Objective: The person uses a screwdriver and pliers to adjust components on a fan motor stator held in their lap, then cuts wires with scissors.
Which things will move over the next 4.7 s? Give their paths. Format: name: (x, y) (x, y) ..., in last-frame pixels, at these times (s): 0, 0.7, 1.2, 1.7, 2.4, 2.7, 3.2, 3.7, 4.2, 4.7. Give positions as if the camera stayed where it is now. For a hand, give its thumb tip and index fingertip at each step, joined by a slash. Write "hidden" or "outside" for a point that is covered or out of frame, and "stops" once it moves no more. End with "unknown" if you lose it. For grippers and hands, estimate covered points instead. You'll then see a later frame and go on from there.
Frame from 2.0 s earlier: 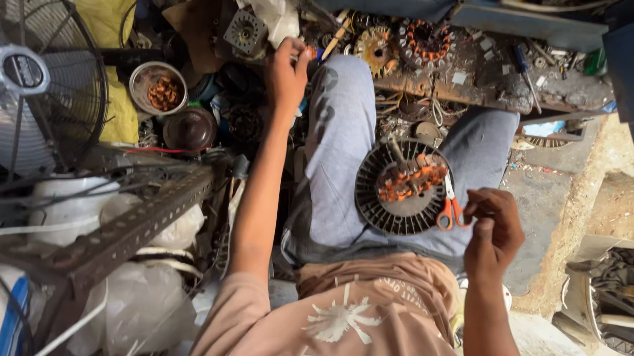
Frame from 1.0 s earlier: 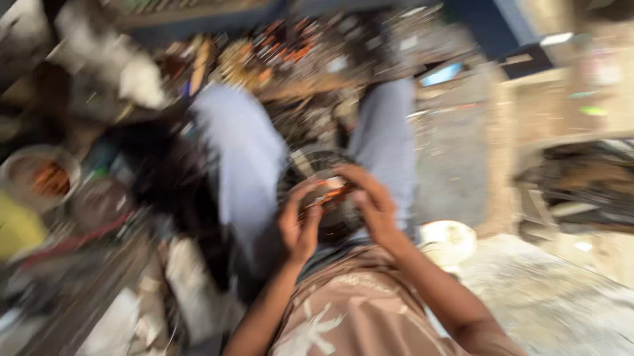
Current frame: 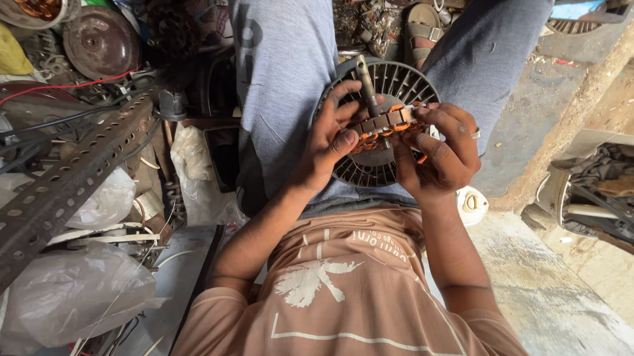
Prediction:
copper-wound fan stator with shaft: (382, 126) (382, 171) (377, 169) (383, 167) (381, 138) (381, 133) (378, 133) (377, 133) (375, 138) (384, 165)
blue-handled screwdriver: hidden hidden hidden hidden (472, 154) (467, 145) (461, 128) (452, 123) (491, 140) (439, 112)
left hand: (356, 139)/(358, 83) (367, 208)/(367, 124) (357, 203)/(365, 146) (363, 198)/(376, 154) (354, 138)/(361, 112) (350, 134)/(359, 107) (350, 136)/(357, 106) (353, 140)/(357, 105) (380, 137)/(355, 99) (380, 181)/(374, 176)
right hand: (393, 135)/(413, 139) (458, 146)/(472, 131) (521, 64)/(524, 54) (532, 92)/(528, 79) (499, 179)/(531, 175) (490, 168)/(525, 164) (495, 150)/(530, 139) (500, 147)/(524, 136) (557, 183)/(558, 157) (517, 133)/(497, 129)

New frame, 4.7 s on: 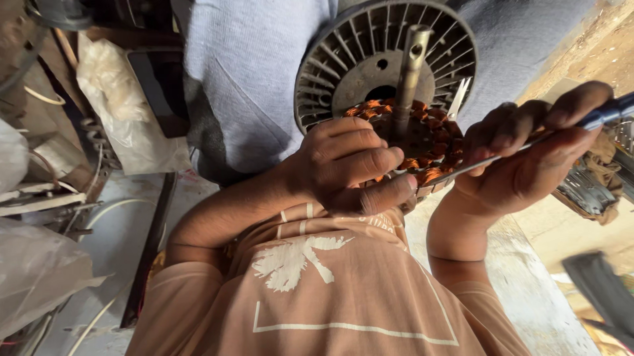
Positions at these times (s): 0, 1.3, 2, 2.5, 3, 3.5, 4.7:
copper-wound fan stator with shaft: (401, 143) (390, 141) (401, 143) (416, 144) (422, 131) (419, 133) (433, 103)
blue-handled screwdriver: (555, 131) (515, 115) (515, 99) (483, 57) (459, 47) (448, 60) (515, 193)
left hand: (405, 178)/(409, 184) (396, 186)/(411, 193) (406, 186)/(409, 168) (426, 155)/(408, 108) (433, 139)/(411, 81) (433, 143)/(416, 83) (417, 116)/(423, 116)
right hand: (592, 137)/(564, 125) (519, 124)/(506, 114) (476, 118)/(471, 114) (488, 39)/(475, 54) outside/(473, 17) (460, 7)/(450, 22) (505, 187)/(531, 175)

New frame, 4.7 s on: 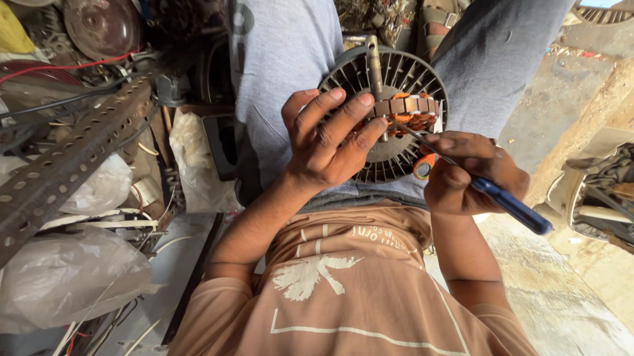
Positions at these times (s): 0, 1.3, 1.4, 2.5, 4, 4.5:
blue-handled screwdriver: (474, 180) (521, 159) (532, 155) (512, 84) hidden hidden
left hand: (379, 122)/(383, 121) (376, 117)/(376, 117) (374, 119)/(377, 120) (397, 137)/(376, 120) (383, 125)/(382, 124) (383, 132)/(383, 130)
right hand: (460, 173)/(487, 165) (504, 153)/(524, 143) (522, 150)/(537, 141) (508, 80)/(503, 67) (469, 63)/(480, 32) (414, 116)/(412, 98)

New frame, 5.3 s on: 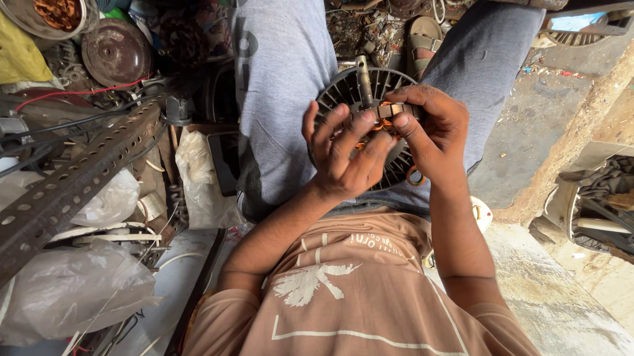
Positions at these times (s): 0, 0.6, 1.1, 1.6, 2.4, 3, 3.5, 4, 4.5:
copper-wound fan stator with shaft: (374, 118) (378, 127) (381, 140) (369, 141) (353, 132) (391, 144) (391, 144) (391, 144) (385, 144)
left hand: (391, 142)/(386, 135) (359, 162)/(362, 151) (356, 174)/(362, 171) (351, 197)/(355, 195) (356, 207)/(352, 181) (357, 234)/(360, 230) (360, 192)/(366, 187) (358, 191)/(367, 186) (325, 176)/(323, 128)
right hand: (396, 114)/(394, 97) (390, 138)/(403, 140) (394, 193)/(405, 195) (369, 184)/(362, 169) (369, 141)/(382, 121) (393, 190)/(382, 183) (370, 220)/(374, 221) (450, 168)/(457, 147) (450, 149)/(427, 122)

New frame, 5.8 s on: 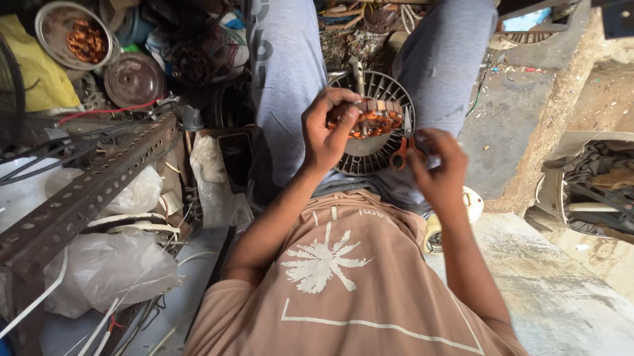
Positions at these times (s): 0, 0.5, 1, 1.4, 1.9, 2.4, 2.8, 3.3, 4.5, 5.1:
copper-wound fan stator with shaft: (365, 116) (371, 132) stops
orange-handled scissors: (406, 143) (405, 142) (409, 133) (419, 125) (421, 122) stops
left hand: (354, 107)/(353, 99) (344, 126)/(344, 116) (276, 138)/(288, 129) (239, 124)/(266, 114) (241, 126)/(268, 116) (246, 128)/(268, 118) (255, 128)/(271, 119) (256, 128)/(271, 119) (260, 126)/(274, 118) (262, 128)/(275, 120)
right hand: (413, 149)/(420, 132) (400, 166)/(411, 147) (405, 162)/(418, 148) (408, 158)/(421, 143) (410, 156)/(423, 140) stops

